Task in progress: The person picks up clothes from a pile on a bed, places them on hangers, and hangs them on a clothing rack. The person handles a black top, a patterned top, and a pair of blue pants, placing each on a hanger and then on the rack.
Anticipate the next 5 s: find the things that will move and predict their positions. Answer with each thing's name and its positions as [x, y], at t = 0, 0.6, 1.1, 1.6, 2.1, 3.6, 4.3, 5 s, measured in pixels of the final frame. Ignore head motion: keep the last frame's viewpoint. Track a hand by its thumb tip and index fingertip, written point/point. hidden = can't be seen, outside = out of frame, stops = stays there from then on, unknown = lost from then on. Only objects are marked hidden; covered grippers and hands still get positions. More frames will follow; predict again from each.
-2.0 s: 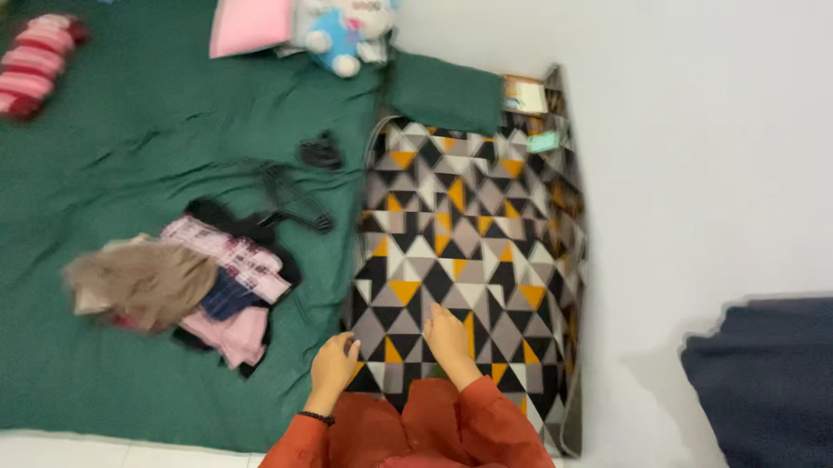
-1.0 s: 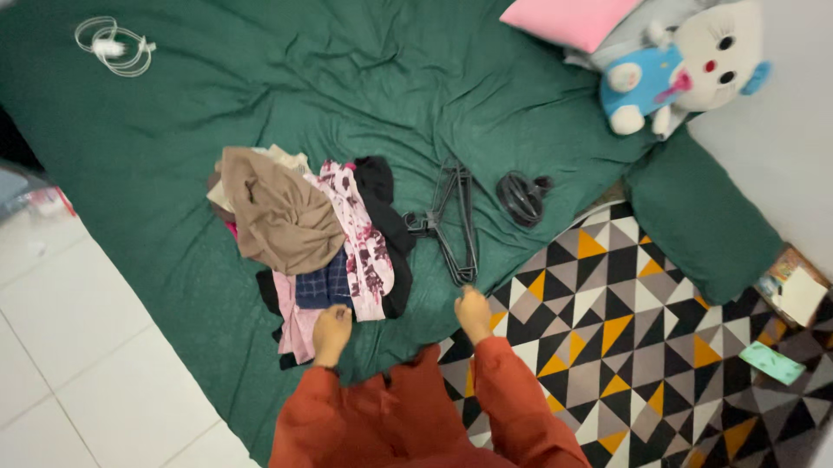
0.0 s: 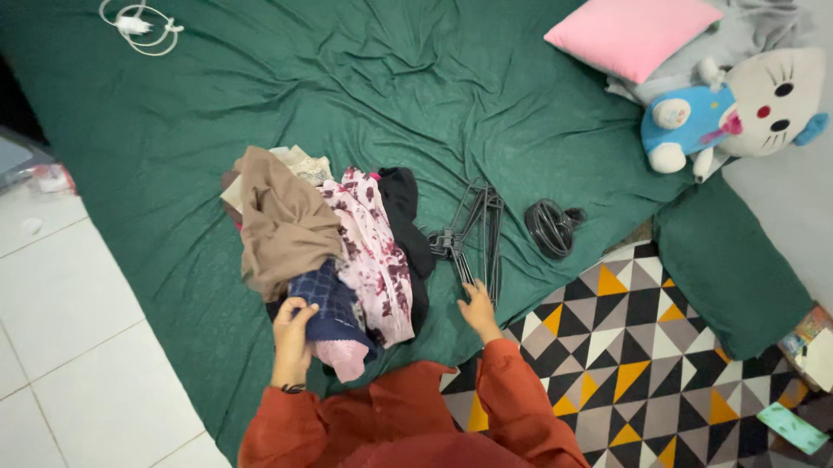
plain pink garment: [341, 356] outside [272, 440] outside outside stops
navy plaid garment: [328, 302] [364, 317] [525, 277] [500, 343] [418, 334] [327, 399] stops
light brown garment: [284, 224] [284, 224] [284, 224] [284, 224] [284, 224] [284, 224] [224, 331] [192, 327]
pink floral garment: [374, 254] [374, 254] [374, 254] [374, 254] [374, 254] [368, 268] [431, 261] [382, 250]
black top: [407, 234] [407, 234] [407, 234] [407, 234] [407, 234] [407, 234] [501, 254] [460, 279]
small black garment: [281, 303] [281, 303] [281, 303] [281, 303] [281, 303] [347, 351] [307, 297] [297, 305]
left hand: [315, 308]/[303, 307] [319, 350]/[281, 314] [271, 376]/[264, 370] [242, 420]/[249, 413] [329, 417]/[331, 410] [339, 304]/[342, 306] [262, 338]/[272, 321] [260, 330]/[213, 314]
right hand: [455, 299]/[461, 277] [422, 309]/[410, 286] [589, 268]/[585, 242] [544, 321]/[532, 313] [438, 338]/[446, 357] [379, 299]/[380, 288] [482, 257]/[479, 244] [508, 256]/[505, 253]

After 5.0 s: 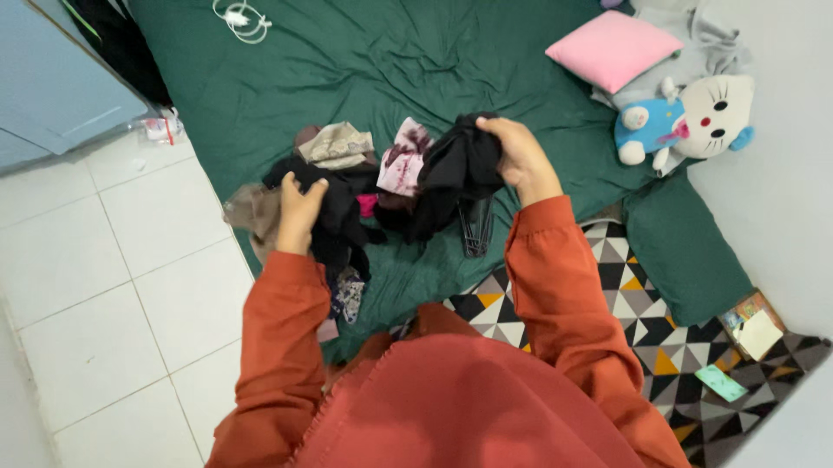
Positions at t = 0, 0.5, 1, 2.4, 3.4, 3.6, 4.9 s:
light brown garment: [255, 214] [317, 236] stops
pink floral garment: [405, 159] [434, 190] stops
black top: [456, 169] [431, 175] [387, 209] [420, 248] [415, 210] [419, 214] [388, 236]
small black garment: [332, 214] [329, 197] stops
black plastic hanger: hidden hidden hidden hidden [472, 213] [476, 211] [563, 131]
left hand: [323, 178]/[293, 168] [388, 180]/[396, 157] [335, 175]/[342, 166] [401, 218]/[404, 212] [390, 178]/[389, 170] [401, 181]/[401, 173] [378, 158]/[387, 160]
right hand: [483, 123]/[482, 124] [454, 123]/[446, 129] [473, 114]/[466, 122] [454, 242]/[468, 223] [455, 246]/[456, 241] [462, 232]/[465, 226] [555, 209]/[546, 193]

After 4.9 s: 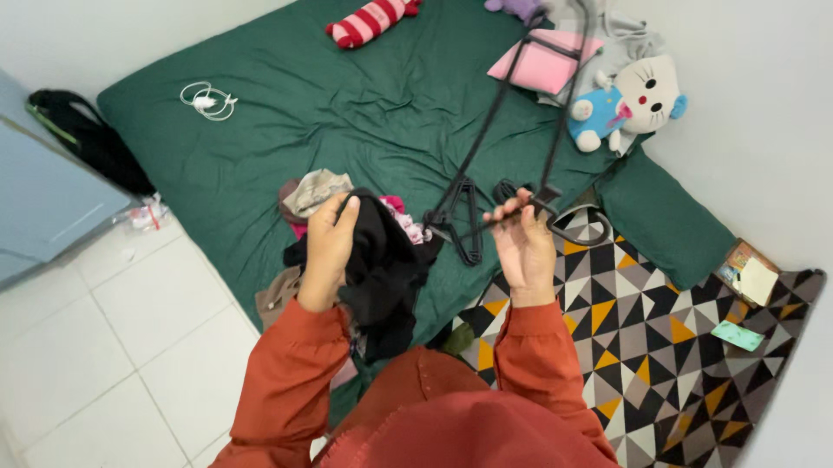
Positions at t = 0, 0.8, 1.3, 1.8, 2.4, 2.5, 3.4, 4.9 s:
black top: [381, 273] [368, 281] [357, 287] [363, 287] [361, 291] [363, 278] [414, 296] outside
black plastic hanger: [521, 137] [390, 194] [435, 179] [390, 201] [382, 240] [387, 239] [455, 229] outside
left hand: [355, 201]/[364, 200] [316, 191]/[325, 189] [336, 192]/[334, 190] [320, 176]/[324, 168] [289, 168]/[296, 172] [277, 159]/[284, 163] [364, 200]/[368, 196] [719, 463]/[740, 458]
right hand: [533, 208]/[521, 195] [425, 248]/[416, 240] [463, 239]/[452, 231] [418, 259]/[411, 250] [422, 286]/[428, 281] [427, 285]/[446, 281] [461, 245]/[472, 252] outside

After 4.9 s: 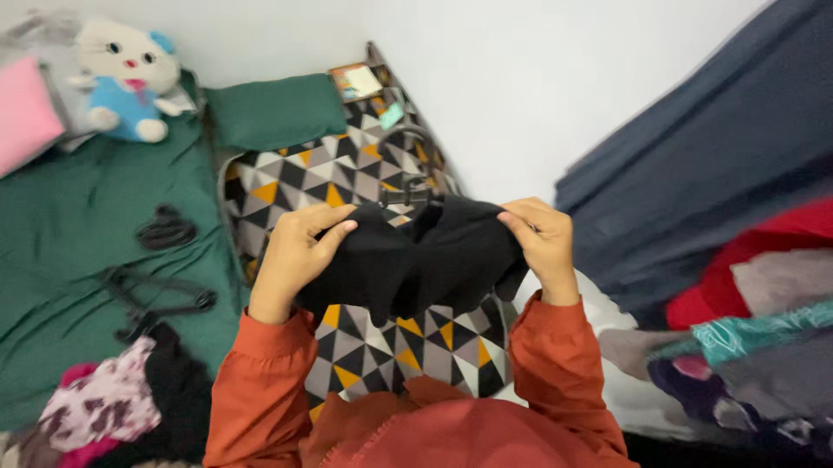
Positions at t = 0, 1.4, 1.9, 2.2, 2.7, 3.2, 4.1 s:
black top: [414, 260] [684, 370] outside outside outside outside hidden
black plastic hanger: [410, 192] [761, 362] outside outside outside hidden hidden
left hand: [350, 225]/[351, 209] [702, 308]/[701, 295] outside outside outside outside unknown
right hand: [502, 216]/[504, 212] [768, 442]/[784, 438] outside outside outside unknown

